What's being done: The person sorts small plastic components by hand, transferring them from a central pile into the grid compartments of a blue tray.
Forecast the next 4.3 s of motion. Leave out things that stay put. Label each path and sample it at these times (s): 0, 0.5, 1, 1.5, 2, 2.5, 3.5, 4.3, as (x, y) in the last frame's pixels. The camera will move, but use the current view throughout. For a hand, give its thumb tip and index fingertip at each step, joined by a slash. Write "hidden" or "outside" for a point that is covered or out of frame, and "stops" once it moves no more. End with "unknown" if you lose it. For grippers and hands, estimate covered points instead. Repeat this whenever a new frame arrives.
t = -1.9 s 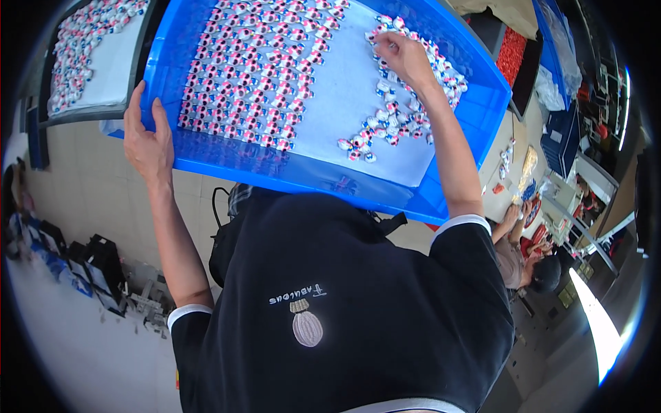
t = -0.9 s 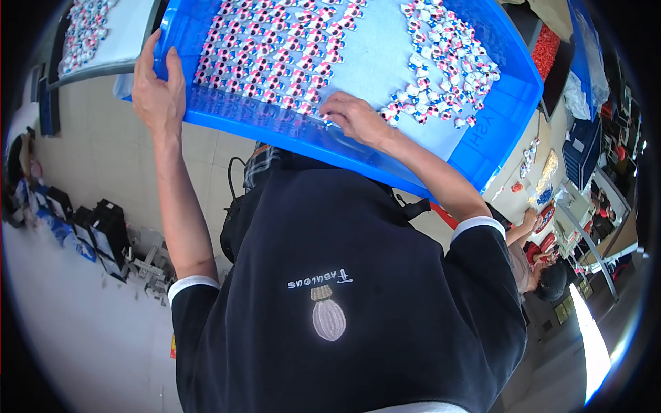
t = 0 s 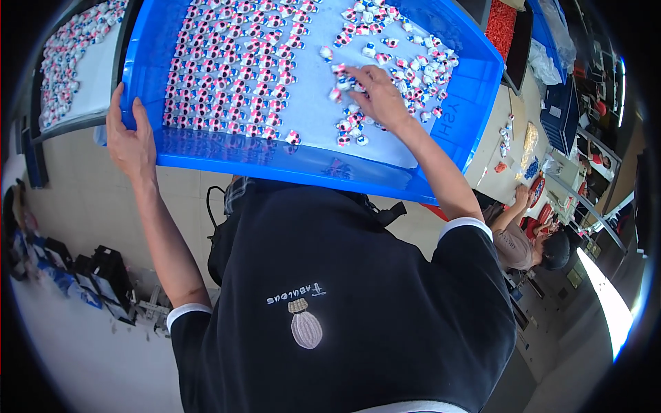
small pink, white and blue figurine: hidden (315, 98) (308, 107) (299, 123) (301, 128) (296, 120) (291, 122) (291, 122)
small pink, white and blue figurine: hidden hidden hidden hidden hidden hidden (322, 101) (305, 106)
right hand: (352, 93)/(348, 69) (317, 78)/(317, 63) (305, 120)/(305, 101) (306, 135)/(300, 116) (304, 137)/(300, 121) (299, 130)/(300, 113) (319, 87)/(321, 71) (308, 115)/(303, 99)

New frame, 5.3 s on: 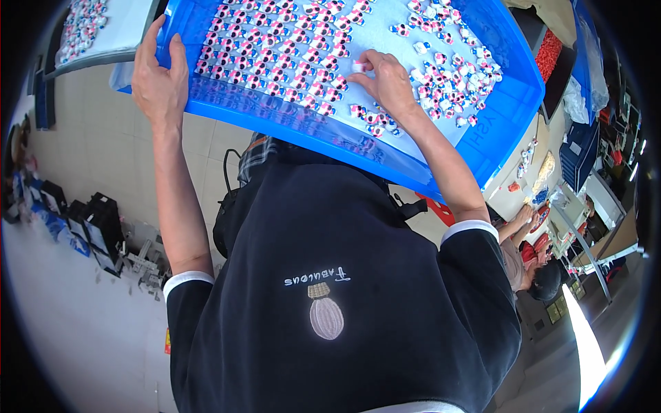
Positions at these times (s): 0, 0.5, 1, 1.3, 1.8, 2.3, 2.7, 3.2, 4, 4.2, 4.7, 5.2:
small pink, white and blue figurine: hidden hidden (378, 91) (375, 68) (356, 60) stops
small pink, white and blue figurine: hidden hidden hidden hidden hidden (392, 52) (389, 60) (360, 46) stops
small pink, white and blue figurine: hidden hidden hidden hidden hidden hidden hidden hidden (390, 57) (385, 44) (368, 37) (368, 37)
small pink, white and blue figurine: (400, 30) (400, 30) (400, 30) (400, 30) (400, 30) (400, 30) (400, 30) (400, 30) (400, 30) (400, 30) (398, 30) (385, 31)
right hand: (355, 76)/(365, 63) (351, 69)/(353, 60) (381, 94)/(379, 81) (370, 77)/(374, 63) (387, 62)/(394, 52) (385, 58)/(391, 49) (386, 69)/(384, 52) (378, 59)/(380, 46) (389, 59)/(389, 44) (380, 54)/(382, 38) (402, 41)/(405, 28) (390, 33)/(381, 21)

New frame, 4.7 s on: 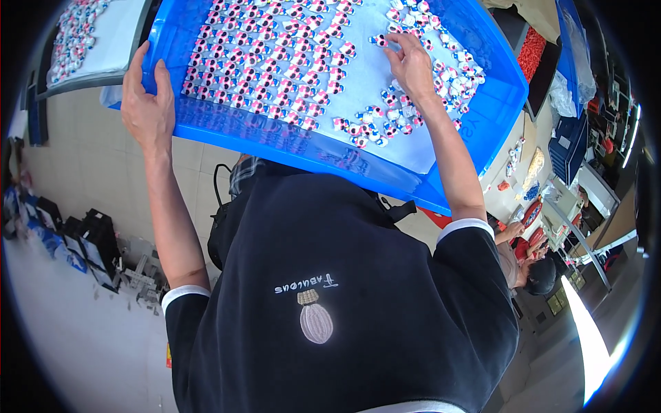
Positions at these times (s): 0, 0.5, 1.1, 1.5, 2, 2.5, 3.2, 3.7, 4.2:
small pink, white and blue figurine: (378, 40) (366, 42) (354, 38) stops
small pink, white and blue figurine: hidden hidden (388, 94) (379, 46) (359, 26) stops
small pink, white and blue figurine: hidden hidden hidden (394, 82) (394, 82) (395, 80) (362, 16) stops
small pink, white and blue figurine: hidden hidden hidden hidden hidden hidden hidden (391, 15) (368, 6)
right hand: (383, 50)/(386, 37) (371, 43)/(362, 32) (386, 98)/(386, 87) (377, 45)/(382, 43) (369, 26)/(371, 28) (390, 83)/(397, 74) (387, 10)/(386, 6) (380, 17)/(402, 21) (366, 18)/(374, 16)

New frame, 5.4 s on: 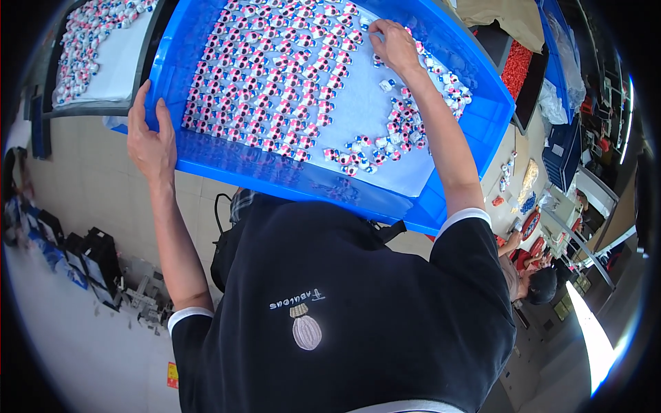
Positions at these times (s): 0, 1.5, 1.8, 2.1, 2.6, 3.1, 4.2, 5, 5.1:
small pink, white and blue figurine: hidden hidden hidden (394, 30) (380, 26) (368, 19) hidden hidden hidden
small pink, white and blue figurine: (330, 155) (330, 155) (330, 155) (330, 155) (330, 155) (330, 155) (316, 158) stops
right hand: (375, 37)/(373, 23) (381, 54)/(384, 43) (380, 30)/(384, 27) (379, 50)/(398, 50) (384, 35)/(382, 25) (374, 22)/(375, 14) (324, 159)/(323, 147) (342, 148)/(337, 137) (341, 151)/(339, 140)

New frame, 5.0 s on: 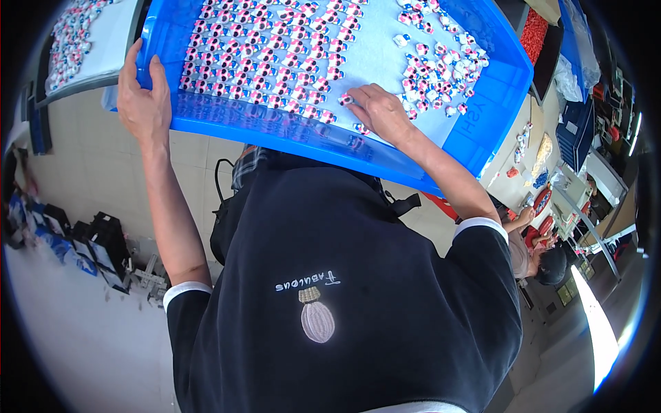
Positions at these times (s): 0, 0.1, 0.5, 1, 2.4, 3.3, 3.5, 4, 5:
small pink, white and blue figurine: hidden hidden hidden (366, 115) (338, 92) stops
small pink, white and blue figurine: hidden hidden hidden hidden (373, 82) (356, 80) (354, 81) (344, 82) (345, 80)
right hand: (354, 106)/(348, 94) (353, 109)/(350, 97) (350, 109)/(347, 95) (364, 133)/(364, 124) (367, 92)/(366, 78) (365, 77)/(363, 74) (361, 88)/(362, 79) (346, 89)/(348, 74) (377, 96)/(381, 86)

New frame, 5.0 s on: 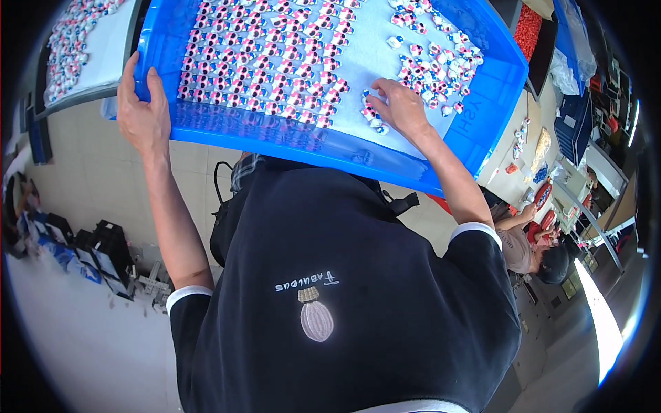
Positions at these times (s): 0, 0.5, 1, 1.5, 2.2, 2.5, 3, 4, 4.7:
small pink, white and blue figurine: (369, 96) (360, 80) (352, 76) (345, 73) stops
small pink, white and blue figurine: (369, 113) (369, 113) (369, 113) (368, 110) (351, 61) stops
small pink, white and blue figurine: (395, 42) (395, 42) (395, 42) (395, 42) (395, 42) (394, 42) (362, 48) (357, 49) (354, 50)
right hand: (372, 99)/(376, 88) (358, 71)/(363, 76) (355, 85)/(356, 70) (369, 111)/(366, 96) (364, 57)/(367, 48) (397, 49)/(393, 36) (364, 46)/(371, 46) (369, 53)/(369, 39) (376, 35)/(379, 37)

